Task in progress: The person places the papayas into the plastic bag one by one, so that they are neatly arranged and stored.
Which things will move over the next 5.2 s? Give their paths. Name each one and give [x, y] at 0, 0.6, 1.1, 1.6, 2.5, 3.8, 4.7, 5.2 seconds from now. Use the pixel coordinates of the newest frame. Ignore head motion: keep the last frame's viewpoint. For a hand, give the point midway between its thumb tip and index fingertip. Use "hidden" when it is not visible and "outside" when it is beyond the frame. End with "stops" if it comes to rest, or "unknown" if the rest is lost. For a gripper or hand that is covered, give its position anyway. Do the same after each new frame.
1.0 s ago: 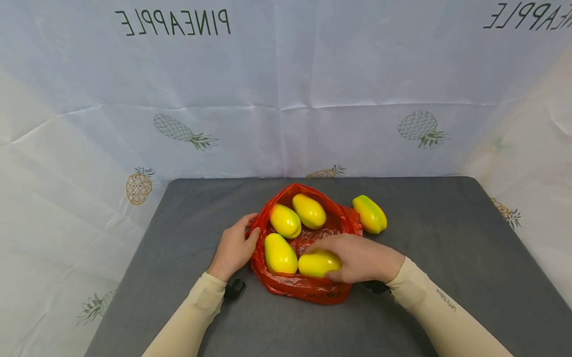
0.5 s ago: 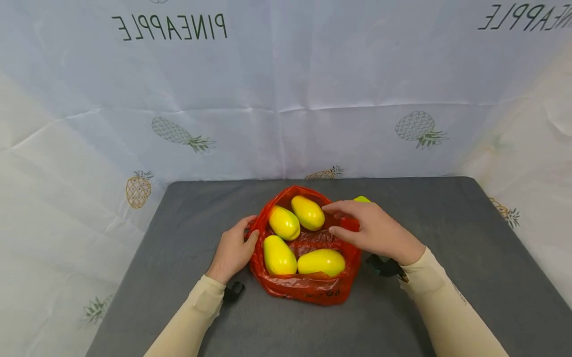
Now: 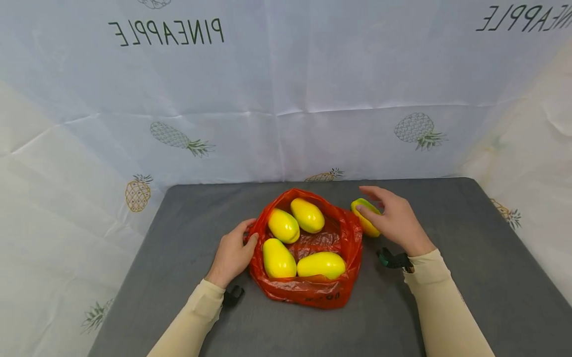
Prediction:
yellow-green papaya: [366, 216] [366, 216] [366, 218] [367, 218] [369, 216] [364, 207] [332, 225] [323, 235]
right hand: [361, 199] [366, 204] [366, 208] [367, 209] [368, 208] [359, 201] [326, 224] [318, 233]

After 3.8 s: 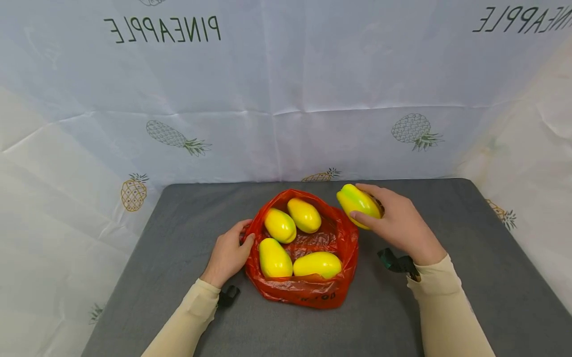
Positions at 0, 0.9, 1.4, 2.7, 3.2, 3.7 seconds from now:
yellow-green papaya: [359, 206] [327, 224] [319, 233] [320, 236] stops
right hand: [355, 201] [323, 224] [314, 233] [318, 237] stops

